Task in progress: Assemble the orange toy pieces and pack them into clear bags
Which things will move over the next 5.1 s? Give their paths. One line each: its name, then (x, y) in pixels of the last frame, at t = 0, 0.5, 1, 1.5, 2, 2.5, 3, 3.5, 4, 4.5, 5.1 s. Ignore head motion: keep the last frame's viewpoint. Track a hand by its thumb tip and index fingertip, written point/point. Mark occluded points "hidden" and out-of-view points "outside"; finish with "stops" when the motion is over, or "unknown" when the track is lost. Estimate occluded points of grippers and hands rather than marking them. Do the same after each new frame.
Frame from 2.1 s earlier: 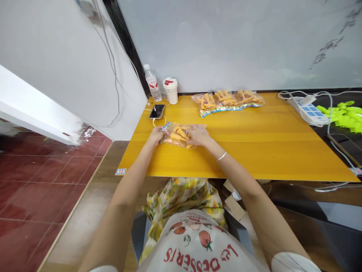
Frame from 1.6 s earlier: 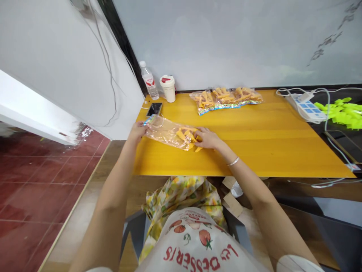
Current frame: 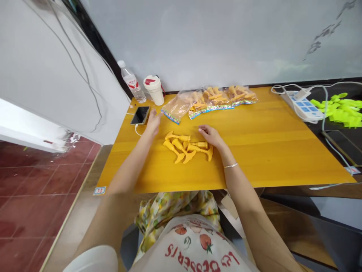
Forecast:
orange T-handled corkscrew: (177, 153) (176, 158) (172, 163) (172, 163) (172, 163) (172, 163) (172, 163) (172, 163) (172, 163) (172, 154) (168, 153)
orange T-handled corkscrew: (173, 136) (173, 139) (167, 143) (162, 140) (164, 138) (165, 143) (171, 143) (171, 139) stops
orange T-handled corkscrew: (186, 153) (186, 153) (186, 153) (186, 153) (186, 153) (181, 153) (180, 131) (168, 131) stops
orange plastic cap: (169, 144) (168, 152) (143, 165) stops
orange plastic cap: (185, 138) (183, 138) (176, 139) (168, 131) (168, 126) (159, 131) (164, 137) stops
orange plastic cap: (177, 144) (177, 144) (177, 144) (177, 144) (177, 144) (174, 148) (173, 124) (161, 130) stops
right hand: (199, 130)/(198, 128) (188, 143)/(187, 135) (191, 140)/(188, 136) (190, 141)/(188, 137) (188, 145)/(187, 139) (180, 155)/(183, 154) (179, 132)/(181, 131) (174, 129)/(174, 127) (198, 149)/(197, 145) (199, 151)/(199, 146) (192, 173)/(190, 167)

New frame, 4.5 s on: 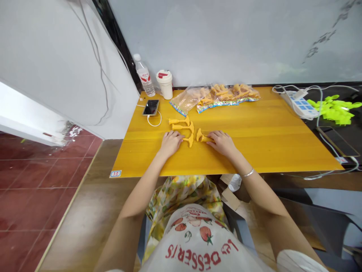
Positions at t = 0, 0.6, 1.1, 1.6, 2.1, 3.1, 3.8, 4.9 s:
orange T-handled corkscrew: hidden (195, 158) (192, 154) (178, 159) (192, 151) (192, 150) (192, 152) (193, 142)
orange T-handled corkscrew: hidden hidden (214, 153) (213, 150) (212, 142) (187, 113) (190, 111) (190, 111)
orange plastic cap: hidden hidden (183, 154) (175, 149) (177, 148) (180, 147) (180, 147) (182, 138)
orange plastic cap: hidden hidden (211, 143) (211, 139) (205, 136) (179, 112) stops
left hand: (182, 140)/(185, 138) (195, 149)/(198, 147) (189, 156)/(188, 151) (177, 151)/(178, 147) (183, 152)/(185, 147) (188, 131)/(188, 122) (167, 115)/(172, 113) (168, 118)/(168, 114)
right hand: (208, 141)/(207, 137) (202, 160)/(200, 155) (211, 152)/(211, 146) (212, 147)/(214, 144) (207, 141)/(209, 137) (185, 115)/(183, 112) (177, 139)/(181, 126) (193, 127)/(196, 117)

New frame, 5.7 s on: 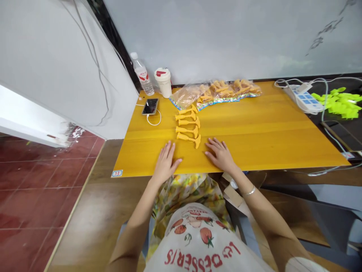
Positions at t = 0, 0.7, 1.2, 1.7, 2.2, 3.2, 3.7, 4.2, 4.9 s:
orange T-handled corkscrew: (193, 140) (193, 144) (192, 145) (187, 147) (207, 141) (213, 136) (218, 136) stops
orange T-handled corkscrew: (192, 131) (192, 131) (192, 131) (192, 131) (192, 131) (188, 132) (186, 145) (189, 152) (212, 142)
orange plastic cap: (182, 137) (182, 145) (181, 147) (174, 147) (172, 144) (167, 139) (164, 136) stops
orange plastic cap: (180, 129) (180, 129) (180, 129) (180, 129) (180, 129) (178, 129) (173, 145) (177, 153) (166, 147)
left hand: (180, 158)/(175, 143) (181, 148)/(184, 141) (179, 145)/(180, 146) (168, 140)/(170, 147) (170, 139)/(169, 143) (176, 132)/(178, 126) (171, 148)/(172, 142) (170, 146)/(174, 150) (167, 149)/(165, 146)
right hand: (207, 150)/(206, 146) (199, 144)/(198, 138) (198, 145)/(197, 143) (195, 148)/(197, 139) (214, 145)/(209, 142) (218, 138)/(214, 135) (207, 142)/(205, 135) (196, 156)/(190, 157) (221, 147)/(212, 147)

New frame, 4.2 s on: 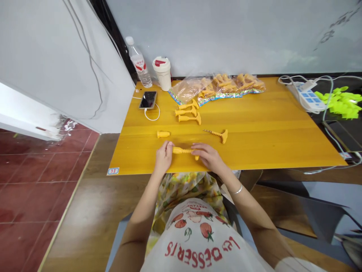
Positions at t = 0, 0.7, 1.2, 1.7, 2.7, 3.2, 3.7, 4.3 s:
orange T-handled corkscrew: (191, 151) (215, 140) (215, 140) (218, 143) (228, 125) stops
orange T-handled corkscrew: (194, 118) (194, 118) (194, 118) (195, 120) (198, 156) (223, 121) (220, 119) (217, 117)
orange plastic cap: (177, 150) (166, 144) (166, 142) (168, 140) (170, 138) stops
orange plastic cap: (183, 118) (183, 118) (183, 118) (183, 130) (183, 157) (173, 148) stops
left hand: (171, 143)/(175, 147) (167, 146)/(164, 143) (168, 143)/(166, 137) (184, 122)/(187, 120) (177, 151)/(181, 151) (173, 151)/(172, 147) (173, 150)/(171, 143) (175, 151)/(170, 140)
right hand: (198, 155)/(191, 155) (222, 146)/(214, 145) (224, 148)/(214, 147) (221, 150)/(217, 148) (204, 158)/(201, 155) (226, 118)/(225, 123) unknown

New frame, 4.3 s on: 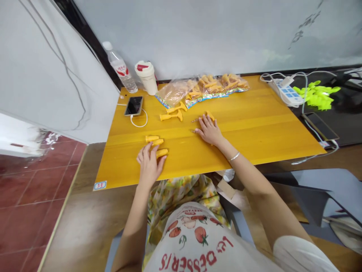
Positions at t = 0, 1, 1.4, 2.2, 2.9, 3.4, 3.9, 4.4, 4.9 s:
orange T-handled corkscrew: (176, 116) (180, 120) (183, 130) (209, 141) (206, 137) (207, 131) (215, 129) (212, 127) (212, 127)
orange T-handled corkscrew: (180, 107) (180, 107) (180, 107) (180, 107) (180, 107) (180, 107) (185, 110) (185, 158) (203, 140)
orange plastic cap: (165, 117) (168, 120) (167, 131) (151, 130) (154, 133) stops
orange plastic cap: (171, 110) (171, 110) (171, 110) (171, 110) (171, 110) (171, 110) (175, 112) (167, 154) (148, 122)
left hand: (166, 156)/(159, 145) (164, 125)/(167, 119) (168, 130)/(169, 128) (152, 130)/(148, 130) (155, 129)/(153, 128) (168, 117)/(165, 111) (172, 117)/(174, 112) (166, 145)/(168, 151) (148, 121)/(146, 122)
right hand: (196, 129)/(199, 118) (190, 123)/(188, 116) (186, 133)/(184, 129) (210, 143)/(213, 144) (204, 137)/(206, 129) (206, 132)/(205, 125) (211, 127)/(209, 119) (194, 164)/(189, 166) (209, 145)/(205, 148)

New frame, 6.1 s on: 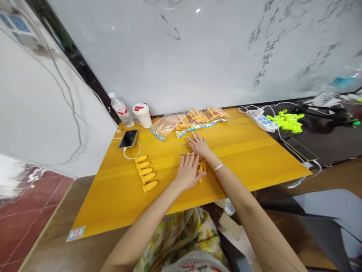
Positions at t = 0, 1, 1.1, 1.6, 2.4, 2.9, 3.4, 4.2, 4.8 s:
orange T-handled corkscrew: (200, 171) hidden hidden (194, 159) stops
orange plastic cap: (150, 187) (150, 187) (150, 187) (151, 180) (152, 172) (152, 170) stops
orange plastic cap: (143, 165) (143, 165) (143, 165) hidden hidden (152, 151) stops
left hand: (202, 171)/(197, 156) (202, 157)/(197, 146) (195, 162)/(190, 149) (125, 161)/(134, 154) (135, 144)/(148, 141) (127, 145)/(144, 140) (180, 191)/(183, 174) (183, 190)/(184, 174) (158, 180)/(160, 169)
right hand: (190, 144)/(188, 137) (190, 134)/(190, 128) (193, 135)/(193, 127) (134, 177)/(136, 162) (143, 154)/(149, 145) (139, 173)/(143, 155) (180, 195)/(177, 180) (176, 191)/(170, 180) (196, 172)/(191, 166)

